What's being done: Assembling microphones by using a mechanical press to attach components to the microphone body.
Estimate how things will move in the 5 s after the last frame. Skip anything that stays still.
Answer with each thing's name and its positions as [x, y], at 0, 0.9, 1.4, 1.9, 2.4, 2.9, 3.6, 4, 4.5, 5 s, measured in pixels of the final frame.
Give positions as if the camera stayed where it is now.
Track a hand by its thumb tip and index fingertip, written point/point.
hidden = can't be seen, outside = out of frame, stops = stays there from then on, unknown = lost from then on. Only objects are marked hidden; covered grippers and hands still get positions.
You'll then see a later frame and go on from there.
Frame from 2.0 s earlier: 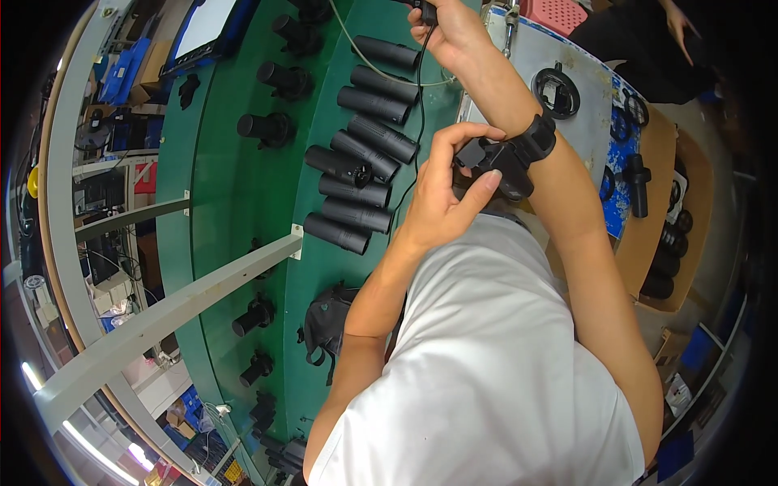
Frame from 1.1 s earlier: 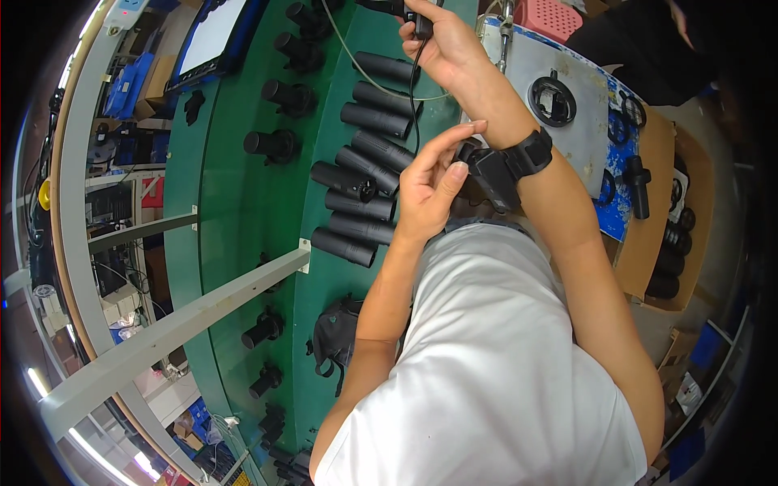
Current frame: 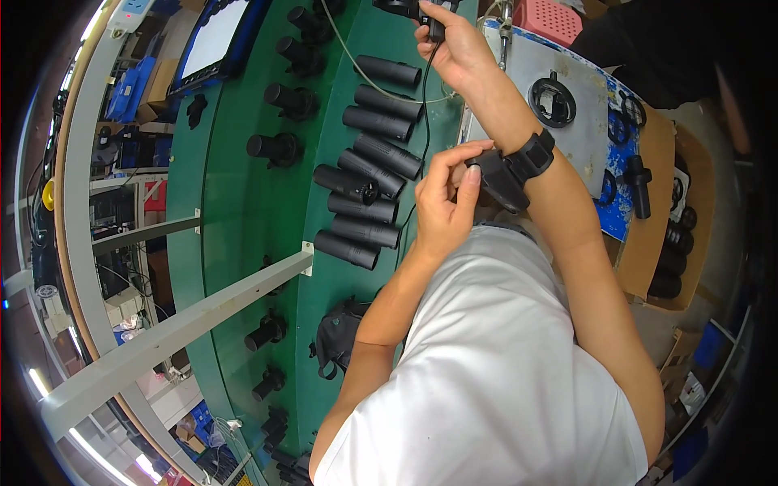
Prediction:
small black wired camera with strap: [428, 18] [429, 25] [430, 29] [399, 119] [387, 228] [395, 243] hidden hidden hidden hidden
left hand: [483, 174]/[477, 148] [534, 203]/[493, 136] [517, 192]/[474, 133] [415, 179]/[375, 155] [391, 240]/[380, 211] [423, 237]/[397, 222] [409, 221]/[385, 212] [381, 177]/[358, 177] [334, 200]/[321, 205] [360, 223]/[346, 226]

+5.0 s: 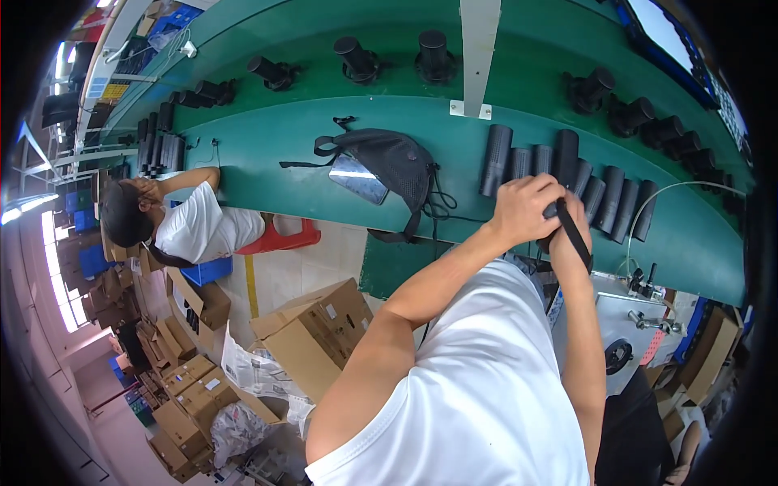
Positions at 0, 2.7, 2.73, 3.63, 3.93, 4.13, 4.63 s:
black microphone body tube: [496, 159] [609, 342] [614, 352] [623, 390] [624, 375] stops
left hand: [562, 210]/[560, 195] [612, 316]/[601, 336] [609, 325]/[599, 341] [593, 314]/[601, 311] [597, 299]/[599, 297] [617, 295]/[619, 294] [628, 283]/[631, 285]
right hand: [558, 218]/[563, 192] [627, 373]/[636, 328] [626, 384]/[640, 340] [616, 391]/[628, 397] [622, 364]/[630, 376] [624, 359]/[629, 377] [622, 370]/[629, 383]

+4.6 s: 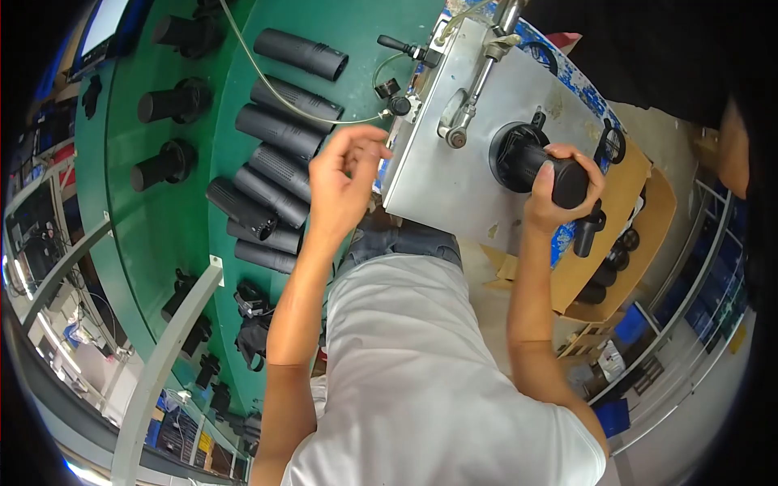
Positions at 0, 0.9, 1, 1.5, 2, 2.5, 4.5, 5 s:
black microphone body tube: [547, 174] [549, 170] [551, 165] [292, 262] [157, 240] [155, 231] stops
black spoked plastic ring: [518, 157] [518, 157] [518, 157] [289, 260] [165, 235] [172, 221] stops
black spoked plastic ring: hidden hidden hidden hidden hidden hidden [468, 223] [491, 221]
left hand: [376, 146]/[382, 136] [403, 55]/[395, 47] [396, 65]/[388, 49] [341, 282]/[226, 228] [164, 222]/[147, 236] [185, 237]/[171, 247] [435, 212]/[448, 217] [483, 226]/[473, 213]
right hand: [546, 165]/[578, 157] [535, 166]/[565, 148] [544, 161]/[565, 141] [290, 276]/[255, 194] [229, 235]/[213, 211] [447, 176]/[453, 189] [481, 232]/[488, 213] [497, 228]/[504, 202]

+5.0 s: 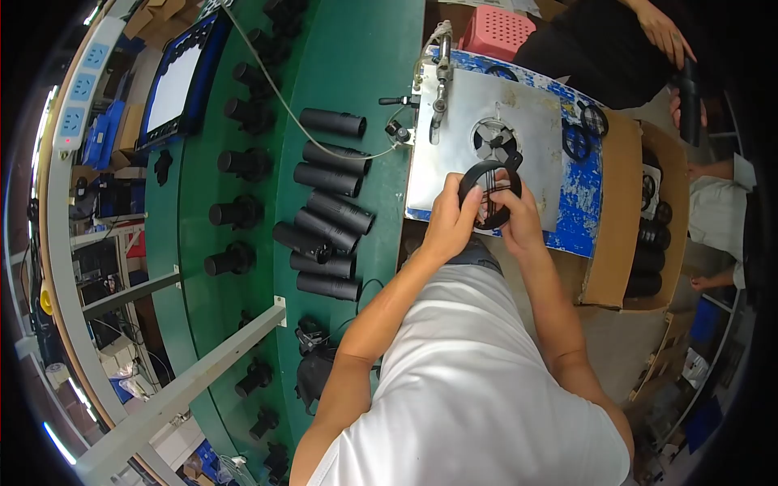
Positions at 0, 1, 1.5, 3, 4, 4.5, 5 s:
black microphone body tube: [301, 242] [301, 242] [301, 242] [301, 242] [432, 222] [524, 141] [512, 121]
black spoked plastic ring: [490, 194] [494, 141] stops
left hand: [477, 190]/[470, 189] [487, 133]/[487, 107] [386, 90]/[382, 96] [350, 234]/[346, 229] [370, 250]/[401, 230] [443, 222]/[472, 241] [421, 239]/[439, 241]
right hand: [494, 195]/[494, 177] [490, 167]/[518, 126] [490, 169]/[520, 125] [560, 135]/[557, 143] [458, 194]/[423, 164] [574, 152]/[572, 103] [510, 125]/[525, 103]

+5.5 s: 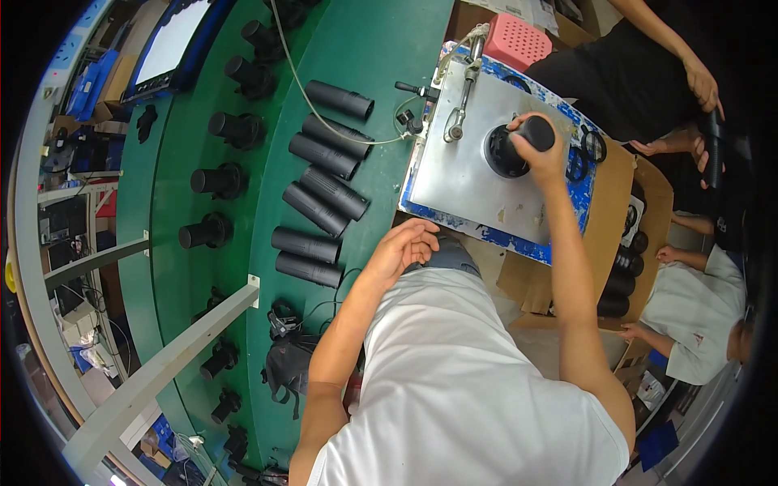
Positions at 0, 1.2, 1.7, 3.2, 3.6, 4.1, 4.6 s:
black microphone body tube: [526, 139] [530, 149] [558, 135] [202, 271] stops
black spoked plastic ring: [507, 151] [507, 151] [526, 142] [220, 263] stops
black spoked plastic ring: [576, 164] [576, 164] hidden hidden hidden [574, 164] [563, 179]
left hand: [420, 227]/[435, 231] [405, 93]/[397, 91] [389, 88]/[373, 78] [202, 260]/[187, 280] [251, 252]/[237, 251] [279, 218]/[269, 206] [355, 191]/[355, 180]
right hand: [508, 141]/[518, 125] [514, 153]/[525, 133] [586, 155]/[576, 120] outside [455, 256]/[458, 259] [565, 183]/[568, 179] [553, 198]/[559, 191]

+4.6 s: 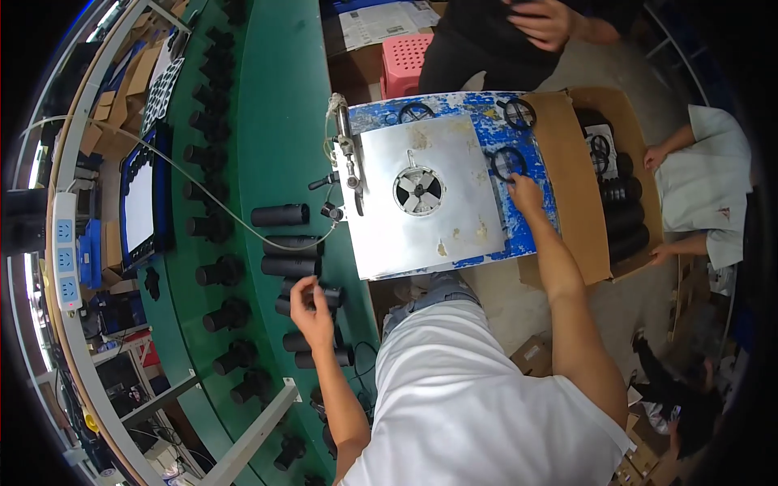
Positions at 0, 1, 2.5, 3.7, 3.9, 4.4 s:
black spoked plastic ring: [508, 164] [412, 260] [416, 187] [425, 182] [414, 194] [414, 194]
left hand: [316, 289]/[313, 281] [402, 238]/[401, 239] [317, 165]/[315, 171] [433, 224]/[423, 207] [331, 310]/[327, 306] [318, 359]/[327, 355]
right hand: [511, 187]/[513, 176] [422, 264]/[426, 247] [422, 216]/[436, 162] [437, 169]/[451, 156] [484, 175]/[484, 176] [414, 256]/[412, 254]

